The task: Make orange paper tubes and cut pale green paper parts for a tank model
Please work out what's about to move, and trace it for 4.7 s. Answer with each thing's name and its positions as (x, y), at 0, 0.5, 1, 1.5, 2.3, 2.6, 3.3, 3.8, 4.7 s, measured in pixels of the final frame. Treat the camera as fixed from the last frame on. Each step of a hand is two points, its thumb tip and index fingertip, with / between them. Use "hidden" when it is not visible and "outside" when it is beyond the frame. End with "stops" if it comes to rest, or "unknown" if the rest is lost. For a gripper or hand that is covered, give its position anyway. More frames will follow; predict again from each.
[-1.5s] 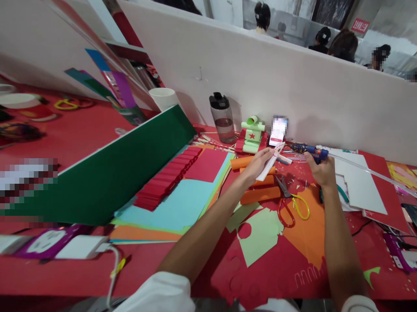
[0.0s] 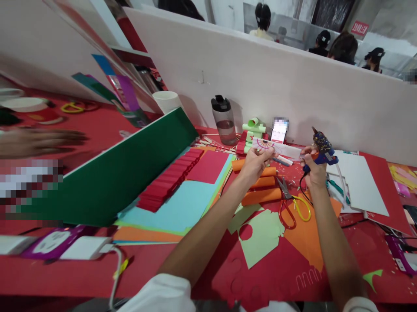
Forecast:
blue hot glue gun: (324, 149) (335, 147) (314, 152) (323, 147) (317, 150) (317, 150) (318, 150) (315, 154) (316, 154)
white strip with pink circle print: (279, 149) (293, 155) (285, 171) (277, 170) (276, 164) stops
left hand: (277, 148)/(268, 151) (275, 155)/(274, 143) (289, 178)/(288, 166) (282, 170)/(276, 159) (281, 162)/(274, 150) (281, 163)/(275, 150) stops
right hand: (303, 153)/(312, 154) (312, 150)/(320, 152) (295, 159)/(300, 160) (319, 146)/(311, 154) (313, 147)/(310, 161) (314, 147)/(311, 162) (314, 149)/(311, 159) (311, 152)/(310, 163) (311, 153)/(313, 166)

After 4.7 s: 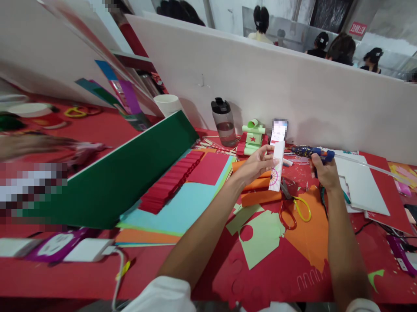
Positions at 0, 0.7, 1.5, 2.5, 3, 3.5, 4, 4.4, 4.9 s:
blue hot glue gun: (315, 154) (312, 158) (312, 157) (310, 160) (307, 163) stops
white strip with pink circle print: (277, 166) (276, 162) (275, 161) (273, 160) (272, 160) stops
left hand: (281, 166)/(277, 151) (279, 162)/(273, 149) (279, 162)/(272, 149) (276, 159)/(271, 148) (275, 156)/(270, 147) (275, 156)/(269, 147) stops
right hand: (310, 153)/(313, 166) (307, 158)/(312, 169) (306, 158)/(310, 166) (305, 161)/(311, 173) (303, 164)/(302, 162) (302, 167)/(305, 171) (302, 168)/(309, 176) stops

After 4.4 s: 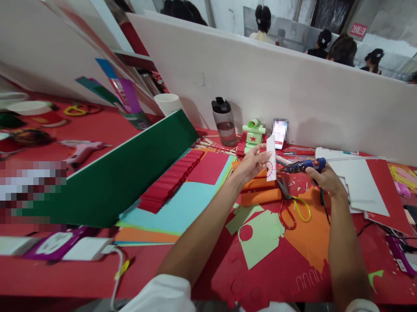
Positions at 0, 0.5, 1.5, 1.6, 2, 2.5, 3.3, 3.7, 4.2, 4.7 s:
blue hot glue gun: (307, 166) (307, 166) (310, 170) (314, 172) (309, 178) (322, 156) (308, 175) stops
white strip with pink circle print: (271, 159) (271, 158) (270, 156) (269, 154) (264, 148) (261, 145) (266, 149) (274, 153) (292, 146) (285, 154)
left hand: (273, 154)/(269, 146) (273, 154)/(268, 144) (272, 152)/(265, 145) (271, 151)/(263, 144) (264, 145)/(255, 141) (262, 143)/(249, 141) (267, 147)/(256, 139) (275, 151)/(261, 148) (280, 162)/(272, 150) (280, 157)/(279, 156)
right hand: (302, 168)/(311, 178) (303, 168)/(310, 178) (307, 174)/(310, 181) (311, 174)/(311, 179) (308, 180)/(309, 183) (315, 168)/(318, 166) (306, 179)/(313, 178) (288, 163)/(290, 160) (306, 153)/(310, 158) (296, 157)/(300, 161)

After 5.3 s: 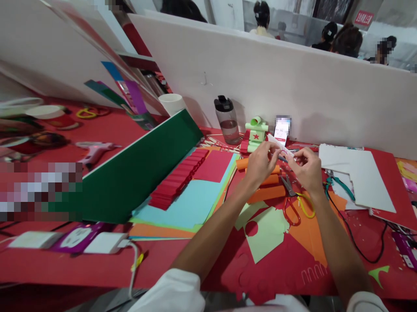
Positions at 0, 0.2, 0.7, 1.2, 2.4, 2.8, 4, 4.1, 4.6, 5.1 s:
white strip with pink circle print: (281, 146) (282, 147) (282, 148) (288, 148) (302, 151) (298, 152) (311, 153) (312, 152) (315, 152) (313, 157)
orange paper tube: (266, 194) (266, 194) (266, 194) (266, 194) hidden (270, 197) (268, 163) (268, 163) (269, 168) (267, 168)
left hand: (279, 150)/(278, 151) (278, 150)/(278, 152) (278, 151)/(277, 152) (257, 152)/(258, 153) unknown
right hand: (288, 156)/(293, 161) (287, 156)/(293, 162) (285, 156)/(291, 163) (298, 152)/(303, 158) (314, 152)/(317, 155) (309, 153)/(313, 156) (327, 151)/(332, 158) (328, 151)/(333, 158) (330, 152)/(334, 158) (330, 154)/(334, 160)

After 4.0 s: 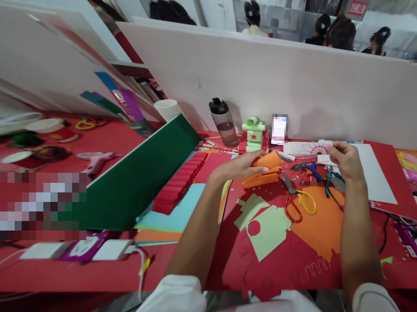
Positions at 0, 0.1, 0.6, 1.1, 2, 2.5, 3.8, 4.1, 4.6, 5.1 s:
white strip with pink circle print: (309, 149) (309, 148) (312, 148) (311, 153) (303, 161) (300, 164) (287, 163) (287, 164) (287, 164) hidden
orange paper tube: (266, 162) (266, 163) (267, 167) (265, 167) (268, 173) (270, 174) (270, 172) (271, 172) (272, 171) (276, 171)
left hand: (272, 170)/(269, 158) (273, 175)/(269, 157) (268, 178)/(269, 159) (270, 175)/(270, 165) (275, 183)/(268, 178) (277, 185)/(274, 177) (277, 183)/(273, 175) (276, 182)/(272, 174) (278, 181)/(276, 171) (275, 183)/(277, 170)
right hand: (324, 146)/(330, 153) (325, 146)/(331, 153) (327, 147)/(331, 153) (327, 149)/(332, 155) (317, 156)/(323, 160) (308, 160)/(314, 162) (283, 166)/(285, 170) stops

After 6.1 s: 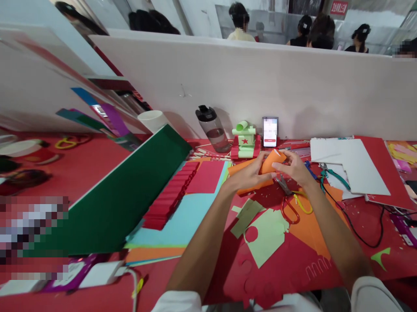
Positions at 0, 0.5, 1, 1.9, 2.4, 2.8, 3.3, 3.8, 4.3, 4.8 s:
white strip with pink circle print: hidden hidden hidden (290, 143) (292, 138) (289, 140) (290, 145) (287, 155) (285, 164) (283, 158)
orange paper tube: (272, 162) (273, 156) (273, 158) (281, 153) (282, 151) (280, 153) (282, 158) (289, 152) (290, 153) (291, 149)
left hand: (277, 174)/(275, 157) (273, 164)/(271, 158) (273, 159)/(272, 160) (275, 159)/(274, 153) (280, 167)/(278, 160) (280, 168)/(278, 151) (278, 176)/(279, 162) (274, 158)/(282, 159) (280, 169)/(283, 156) (275, 160)/(279, 161)
right hand: (271, 165)/(271, 156) (268, 161)/(271, 157) (269, 160)/(271, 155) (270, 158)/(274, 157) (277, 151)/(279, 147) (274, 156)/(278, 150) (277, 156)/(282, 152) (290, 146)/(290, 148) (294, 144)/(290, 148) (295, 142)/(290, 146)

